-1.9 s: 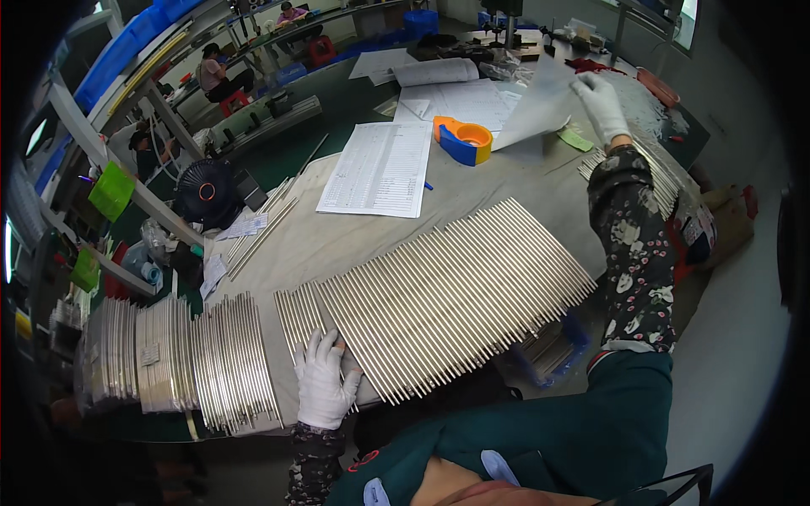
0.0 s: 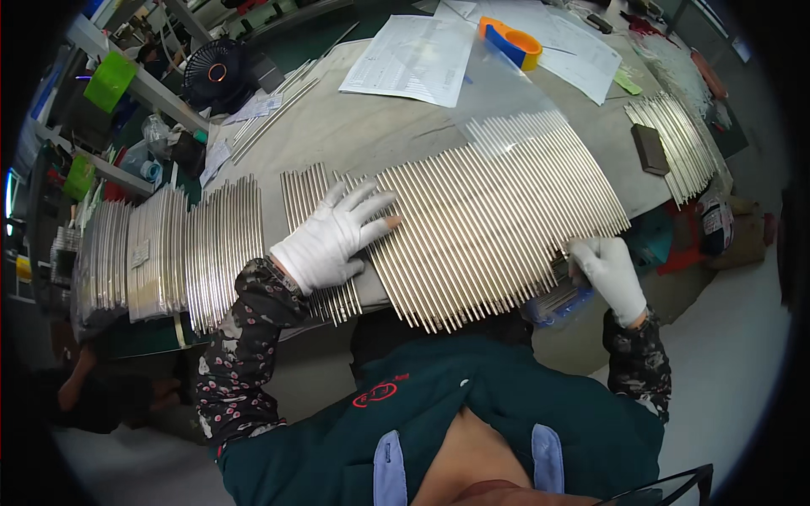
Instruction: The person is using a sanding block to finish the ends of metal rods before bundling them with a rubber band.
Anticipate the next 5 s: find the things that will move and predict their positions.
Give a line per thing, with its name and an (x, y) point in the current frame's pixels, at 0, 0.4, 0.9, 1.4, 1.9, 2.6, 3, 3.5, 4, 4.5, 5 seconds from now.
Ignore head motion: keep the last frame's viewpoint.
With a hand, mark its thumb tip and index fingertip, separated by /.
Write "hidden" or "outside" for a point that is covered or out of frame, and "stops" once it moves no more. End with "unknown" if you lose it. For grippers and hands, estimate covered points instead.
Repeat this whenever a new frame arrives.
bundle of metal rods: (437, 244) (447, 236) (483, 224) (456, 152) (451, 134) (462, 142) (436, 138) (433, 136) (446, 149) (435, 155) (437, 152)
dark brown sanding block: (649, 149) (649, 149) (649, 149) (649, 149) (649, 149) (649, 149) (649, 149) (649, 142) (458, 34) (401, 35) (408, 36)
left hand: (367, 256)/(398, 208) (393, 298)/(438, 262) (497, 273)/(522, 268) (488, 154)/(467, 91) (479, 165)/(481, 127) (498, 122)/(473, 76) (466, 112)/(448, 90) (472, 110)/(451, 74) (468, 79)/(458, 50) (472, 82)/(444, 38) (473, 82)/(450, 46)
right hand: (560, 244)/(567, 256) (487, 317)/(466, 313) (491, 307)/(482, 331) (439, 138)/(486, 57) (395, 163)/(433, 74) (436, 126)/(458, 31) (559, 84)/(582, 49) (636, 156)/(654, 142) (504, 63)/(495, 14) (451, 39)/outside (453, 37)/outside

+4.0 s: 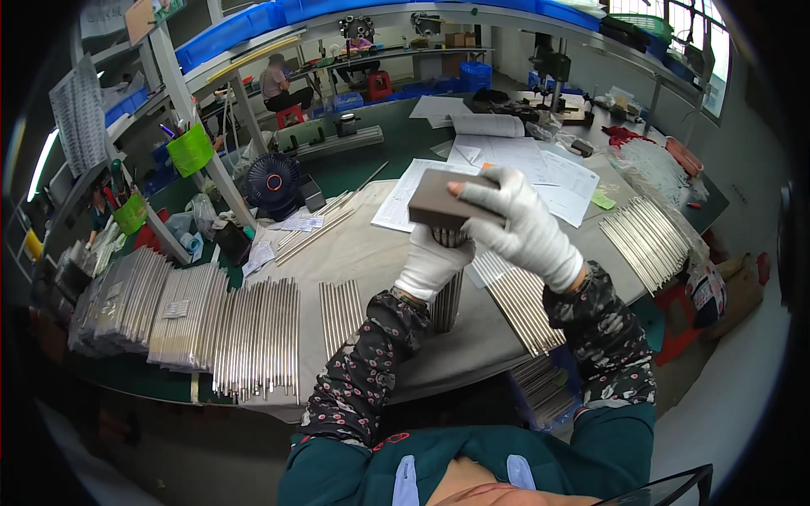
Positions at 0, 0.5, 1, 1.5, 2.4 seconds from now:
dark brown sanding block: (456, 200) (423, 203) (426, 201) (429, 205) (508, 172)
left hand: (462, 226)/(456, 202) (465, 227)/(447, 194) (466, 227)/(451, 200) (466, 249)/(453, 214) (462, 254)/(451, 224)
right hand: (484, 215)/(480, 179) (452, 202)/(448, 172) (453, 198)/(449, 167) (459, 207)/(453, 170) (493, 199)/(495, 180)

